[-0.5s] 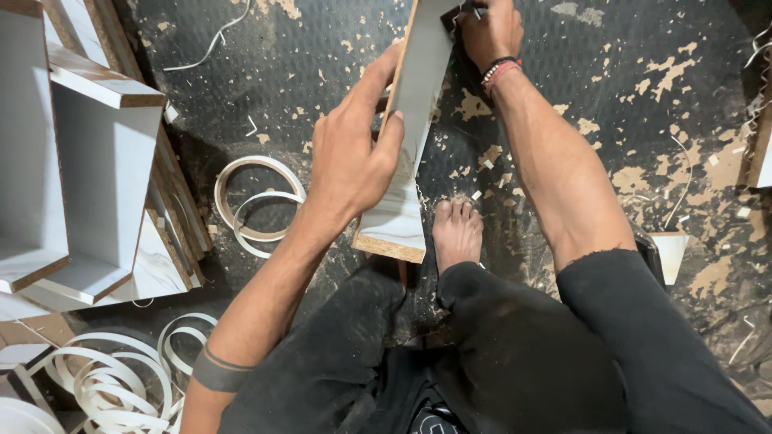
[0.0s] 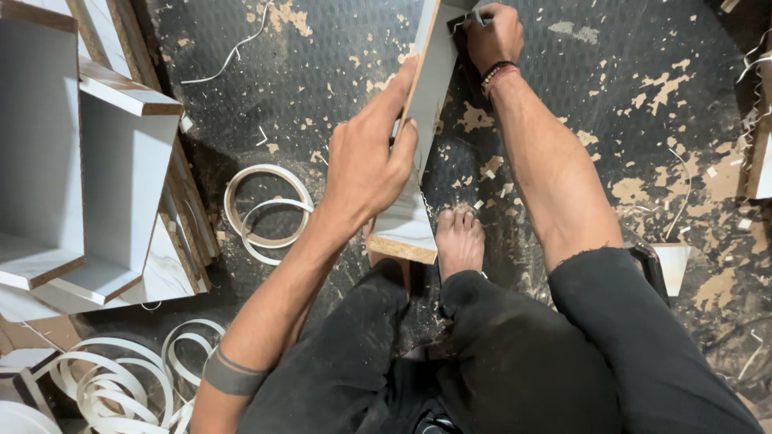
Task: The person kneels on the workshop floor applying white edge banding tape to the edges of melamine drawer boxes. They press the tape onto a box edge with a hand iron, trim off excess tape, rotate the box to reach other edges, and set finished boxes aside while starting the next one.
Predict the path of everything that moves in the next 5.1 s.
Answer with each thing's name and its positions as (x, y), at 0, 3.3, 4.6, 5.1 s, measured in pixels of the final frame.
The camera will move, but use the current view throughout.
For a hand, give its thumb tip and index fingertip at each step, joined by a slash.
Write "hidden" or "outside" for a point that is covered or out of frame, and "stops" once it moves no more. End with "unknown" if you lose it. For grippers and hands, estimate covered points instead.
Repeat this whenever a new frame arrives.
white marble-patterned drawer box: (416, 133) hidden (542, 107) (504, 119)
right hand: (464, 14)/(471, 8) (471, 131)/(479, 115) unknown

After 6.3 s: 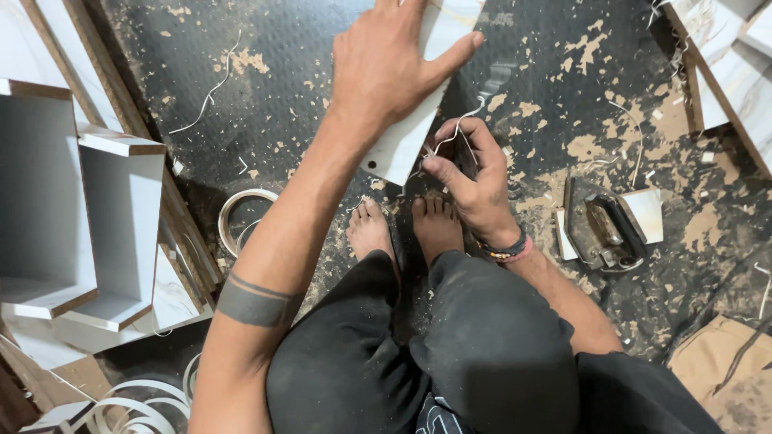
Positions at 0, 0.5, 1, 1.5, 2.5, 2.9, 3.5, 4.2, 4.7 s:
white marble-patterned drawer box: (422, 78) (430, 70) (436, 63) (422, 49) (323, 66) (317, 121) (214, 40) (154, 12) (154, 12)
flat dark metal trimming blade: (456, 157) (452, 163) (446, 160) (476, 176) (488, 155) (479, 186) (484, 188) (482, 190) (476, 187)
left hand: (474, 42)/outside (481, 40)/outside (483, 38)/outside (460, 24)/outside (331, 33)/outside (300, 187)/(269, 173) (275, 107)/(298, 117) (208, 110)/(207, 101) (43, 217)/outside
right hand: (428, 162)/(441, 138) (432, 150)/(435, 124) (424, 160)/(422, 117) (484, 134)/(489, 127) (470, 148)/(477, 137) (468, 184)/(473, 174) (475, 189)/(480, 176) (473, 190)/(478, 175) (465, 188)/(474, 169)

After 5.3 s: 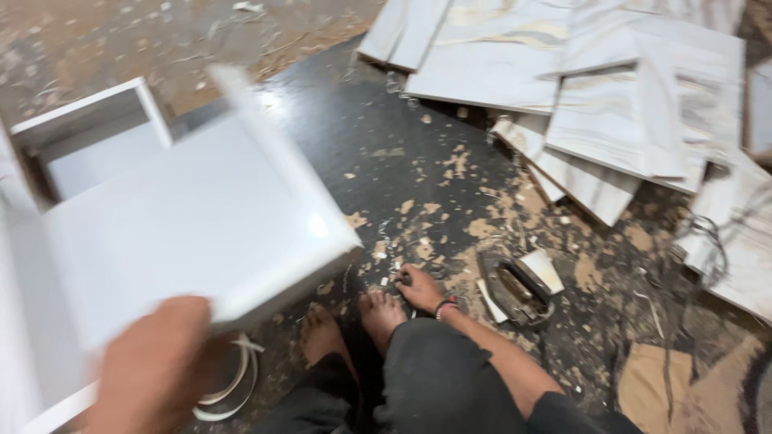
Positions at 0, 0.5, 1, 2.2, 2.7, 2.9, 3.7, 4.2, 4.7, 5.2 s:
white marble-patterned drawer box: (193, 235) (345, 217) (338, 212) (330, 183) (340, 188) (338, 191) (332, 187) (325, 188) stops
flat dark metal trimming blade: (403, 278) (419, 292) hidden (410, 294) (391, 298) (382, 301) (370, 248) (363, 242) (351, 252) (367, 225)
left hand: (198, 343)/(204, 307) (313, 278)/(328, 266) (267, 224)/(246, 204) (326, 276)/(275, 254) (350, 291)/(307, 268) (351, 293)/(309, 272) (332, 288)/(294, 262) stops
right hand: (390, 279)/(395, 270) (411, 275)/(410, 274) (386, 258)/(400, 255) (405, 247)/(393, 265) (386, 283)/(384, 279) (374, 281)/(375, 277) (378, 264)/(372, 231) (372, 262)/(349, 239) (363, 268)/(336, 250) (359, 241)/(358, 218)

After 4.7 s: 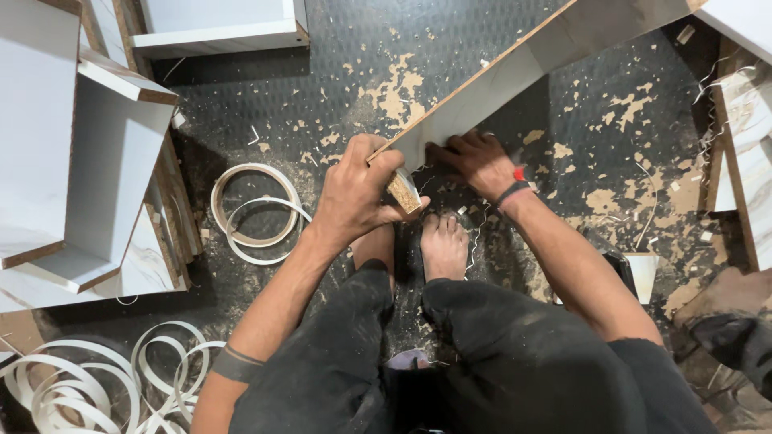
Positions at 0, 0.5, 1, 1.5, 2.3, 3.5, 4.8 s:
white marble-patterned drawer box: (501, 90) (499, 92) (510, 101) (508, 92) (520, 89) (580, 74) (614, 113)
flat dark metal trimming blade: (439, 159) (471, 136) (445, 213) (486, 145) (523, 121) (496, 179) hidden
left hand: (422, 206)/(397, 158) (422, 202)/(394, 157) (441, 239)/(425, 188) (442, 249)/(422, 194) (437, 248)/(417, 192) (490, 165)/(541, 70) (529, 180)/(592, 106)
right hand: (443, 181)/(424, 149) (454, 151)/(465, 122) (451, 179)/(459, 169) (500, 106)/(501, 111) (529, 79)/(529, 81) (487, 193)/(503, 160) (532, 137)/(516, 109)

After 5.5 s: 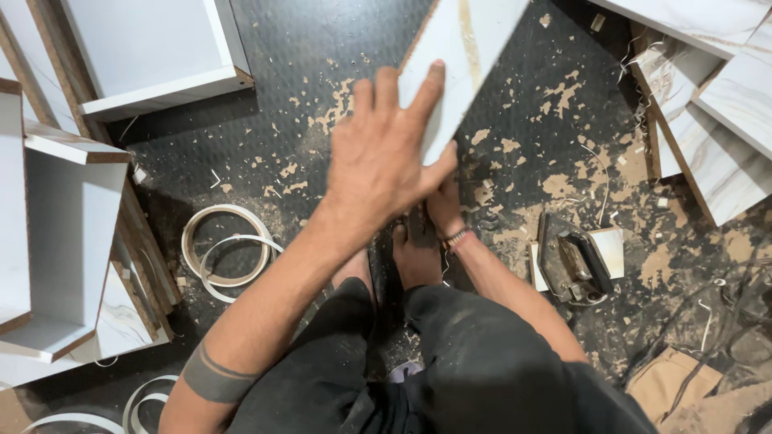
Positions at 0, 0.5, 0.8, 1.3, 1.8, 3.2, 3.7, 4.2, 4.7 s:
white marble-patterned drawer box: (446, 84) (450, 77) (448, 72) (456, 65) (375, 76) (266, 104) (371, 112) (426, 119) (439, 114)
flat dark metal trimming blade: (419, 223) hidden hidden hidden (443, 219) (456, 175) (455, 206) hidden hidden
left hand: (449, 150)/(437, 61) (443, 158)/(432, 67) (443, 155)/(434, 64) (442, 157)/(431, 68) (371, 137)/(327, 57) (278, 117)/(283, 24) (402, 152)/(346, 55) (443, 164)/(404, 57) (441, 165)/(401, 65)
right hand: (424, 171)/(423, 160) (443, 75)/(406, 70) outside outside/(497, 3) (427, 177)/(429, 172) (418, 184)/(456, 143) (459, 185)/(454, 180) (419, 163)/(413, 146) (467, 103)/(450, 88)

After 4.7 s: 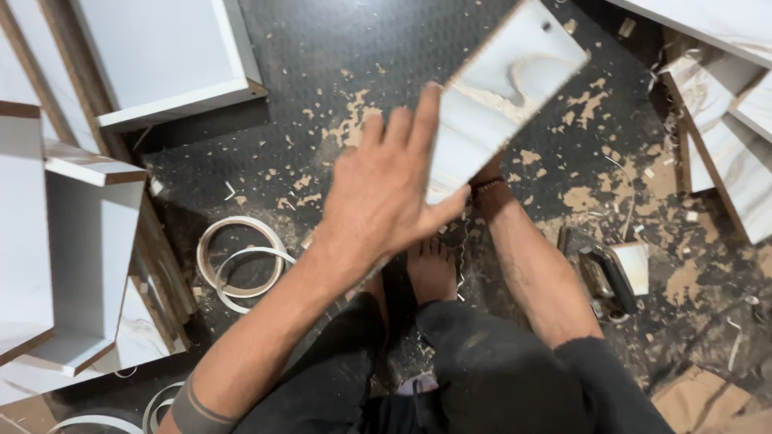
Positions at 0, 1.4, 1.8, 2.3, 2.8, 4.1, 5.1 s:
white marble-patterned drawer box: (458, 139) (463, 157) (474, 148) (461, 156) (459, 154) (271, 8) (145, 26)
flat dark metal trimming blade: hidden hidden (322, 245) hidden hidden (460, 228) (468, 232)
left hand: (460, 190)/(420, 88) (475, 201)/(469, 90) (481, 197)/(472, 90) (475, 197)/(457, 90) (473, 199)/(458, 93) (212, 117)/(228, 105) (177, 44)/(221, 70)
right hand: (485, 113)/(467, 97) (423, 174)/(404, 153) (342, 247)/(339, 224) (499, 153)/(480, 131) (430, 183)/(440, 148) (454, 241)/(466, 209) (462, 244)/(473, 215)

